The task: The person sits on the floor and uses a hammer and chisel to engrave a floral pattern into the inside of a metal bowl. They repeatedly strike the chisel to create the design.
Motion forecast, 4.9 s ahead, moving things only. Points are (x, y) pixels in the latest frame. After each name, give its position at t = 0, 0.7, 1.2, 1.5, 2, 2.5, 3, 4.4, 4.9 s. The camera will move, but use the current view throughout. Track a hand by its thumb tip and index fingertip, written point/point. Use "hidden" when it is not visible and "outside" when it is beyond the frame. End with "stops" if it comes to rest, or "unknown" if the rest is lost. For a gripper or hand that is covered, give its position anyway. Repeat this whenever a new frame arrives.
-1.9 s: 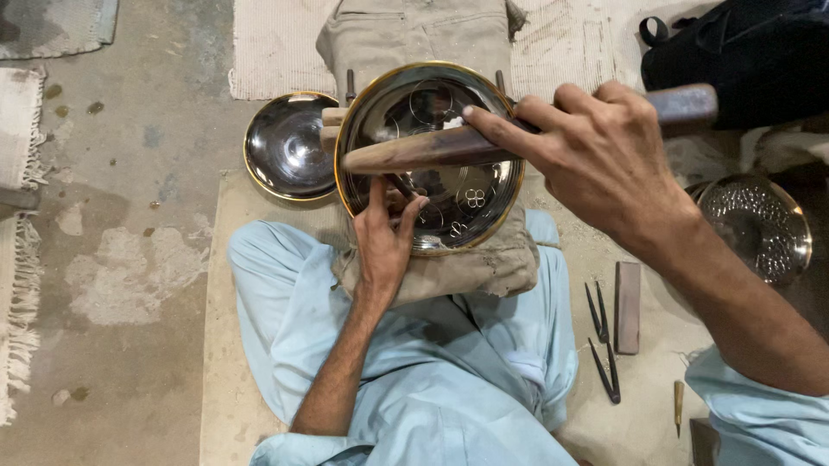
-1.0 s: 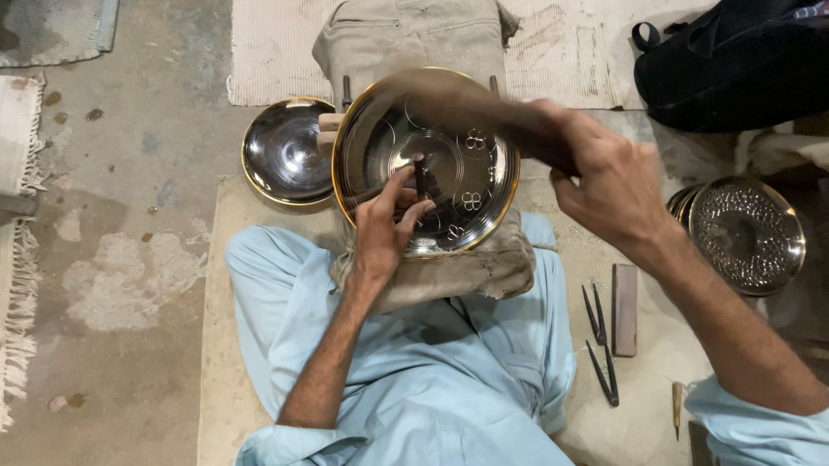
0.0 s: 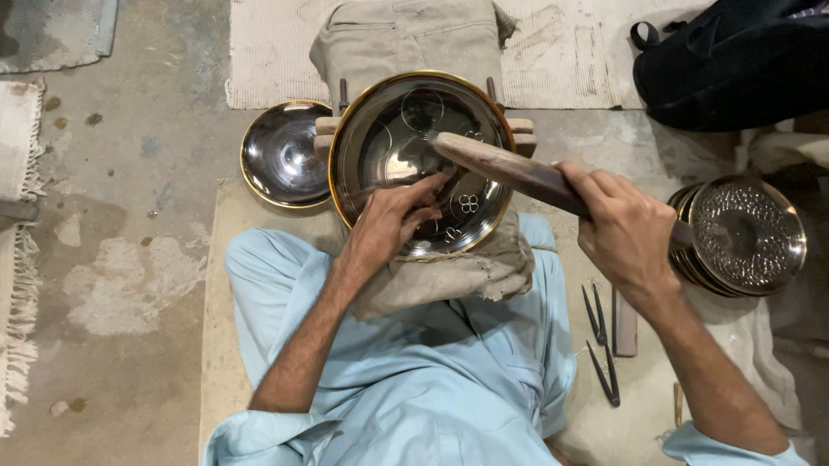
long wooden mallet stick: (557, 189) (567, 235) (521, 172) (538, 138) (552, 148) (546, 174) (559, 192) (532, 139) (490, 126)
small dark metal chisel: (446, 189) (451, 201) (418, 176) (419, 179) (437, 188) (438, 194) (446, 193) (425, 187) (396, 192)
left hand: (435, 214)/(443, 174) (438, 223)/(458, 183) (422, 206)/(413, 156) (426, 212)/(414, 161) (435, 217)/(436, 175) (436, 220)/(444, 178) (439, 219)/(446, 178) (429, 212)/(420, 171) (418, 211)/(386, 180)
right hand: (588, 208)/(566, 168) (563, 243)/(562, 213) (506, 216)/(521, 188) (514, 184)/(530, 158) (504, 231)/(517, 210) (567, 218)/(569, 164) (561, 224)/(558, 165) (554, 187)/(543, 125) (524, 148)/(490, 97)

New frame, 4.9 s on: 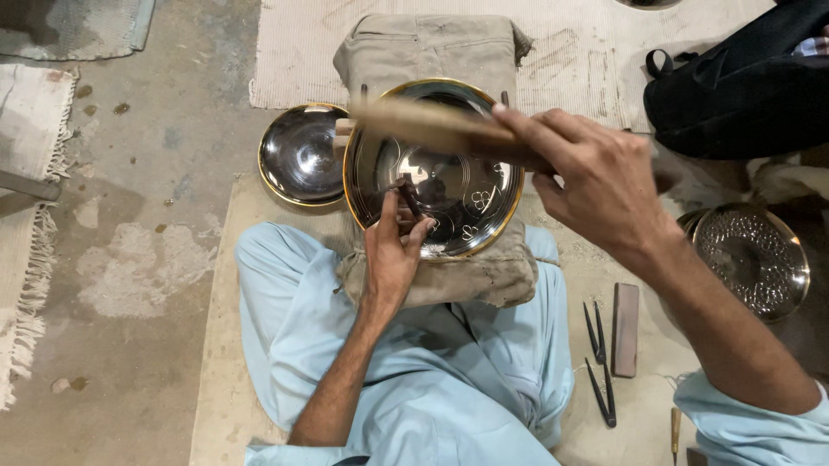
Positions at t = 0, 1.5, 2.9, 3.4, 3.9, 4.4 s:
long wooden mallet stick: (505, 142) (503, 139) (564, 204) (558, 241) (546, 263) (584, 279)
small dark metal chisel: (409, 199) (414, 201) (453, 198) (469, 212) (481, 231) (471, 204)
left hand: (429, 219)/(400, 187) (435, 219)/(407, 187) (448, 226)/(451, 187) (456, 236)/(479, 201) (450, 243)/(486, 220) (449, 232)/(473, 187)
right hand: (537, 167)/(507, 115) (544, 167)/(503, 114) (578, 231)/(557, 183) (572, 278)/(572, 224) (556, 296)/(568, 255) (556, 293)/(575, 279)

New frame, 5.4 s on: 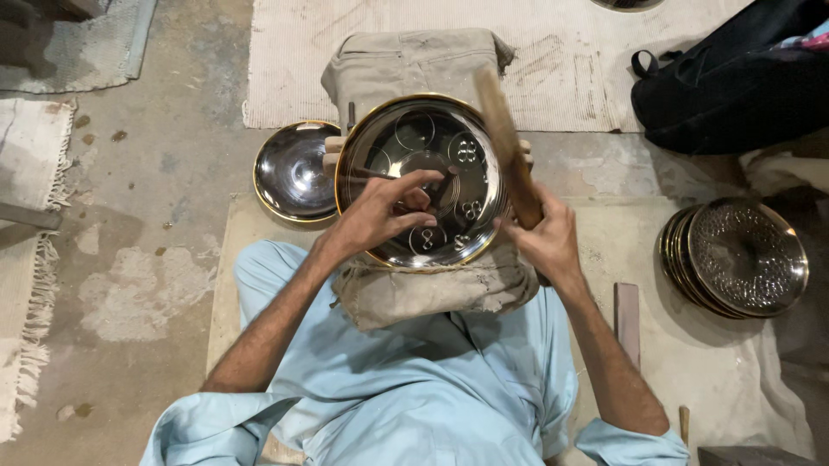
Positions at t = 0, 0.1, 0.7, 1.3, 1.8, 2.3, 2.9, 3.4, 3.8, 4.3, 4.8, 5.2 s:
long wooden mallet stick: (513, 171) (527, 158) (559, 271) (549, 311) (524, 316) (523, 297) (558, 243) (550, 218) (561, 205) (545, 196) (534, 179) (503, 148)
small dark metal chisel: (440, 193) (448, 191) (475, 226) (482, 247) (477, 252) (472, 240) (458, 210) (450, 206) (445, 204) (439, 198) (426, 195) (411, 196)
left hand: (434, 222)/(445, 175) (438, 223)/(449, 177) (451, 242)/(483, 216) (451, 245)/(488, 236) (451, 241)/(490, 239) (447, 231)/(483, 230) (440, 231)/(461, 195) (437, 227)/(452, 190) (436, 226)/(445, 189) (432, 223)/(435, 183) (427, 218)/(419, 180) (423, 218)/(407, 185)
right hand: (498, 221)/(516, 190) (502, 205)/(518, 189) (527, 315)/(542, 282) (514, 333)/(534, 321) (504, 344)/(525, 322) (515, 333)/(531, 311) (546, 281)/(580, 235) (566, 250)/(558, 204) (564, 236)/(583, 181) (563, 222)/(547, 173) (553, 189)/(516, 153) (536, 185)/(503, 118)

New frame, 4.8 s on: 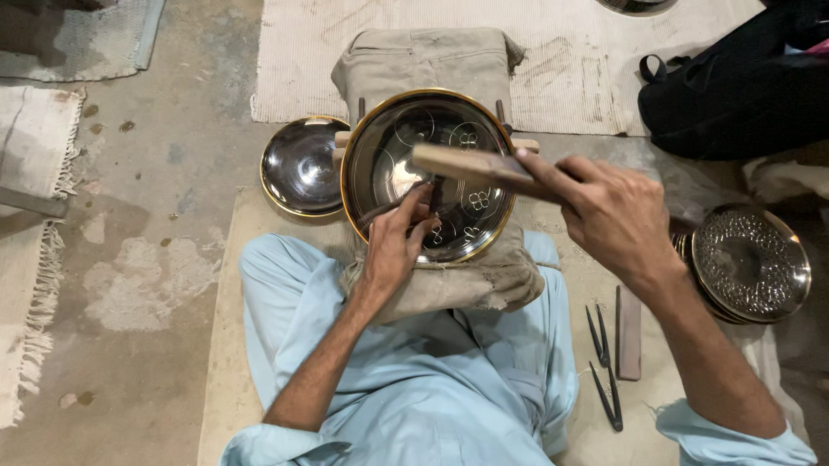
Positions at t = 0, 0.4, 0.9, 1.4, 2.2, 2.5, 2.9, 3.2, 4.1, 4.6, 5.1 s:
long wooden mallet stick: (544, 185) (516, 153) (518, 157) (549, 211) (554, 256) (552, 258) (543, 285) (596, 301) (546, 289) (569, 285) (586, 262)
small dark metal chisel: (435, 197) (420, 197) (419, 198) (461, 212) (469, 222) (476, 225) (479, 247) (477, 221) (490, 249) (478, 224) (473, 214)
left hand: (435, 220)/(428, 182) (430, 220)/(416, 186) (436, 222)/(415, 188) (451, 234)/(465, 194) (448, 241)/(481, 210) (454, 241)/(482, 214) (453, 247)/(491, 233) (458, 238)/(486, 205) (463, 237)/(500, 236) (459, 239)/(485, 211) (454, 233)/(475, 198)
right hand: (563, 195)/(528, 158) (546, 192)/(517, 123) (558, 198)/(524, 139) (576, 253)/(572, 209) (570, 285)/(570, 256) (567, 286)/(571, 260) (555, 298)/(562, 285) (553, 309)/(567, 301) (547, 315)/(559, 298) (552, 295)/(570, 273) (570, 272)/(595, 230)

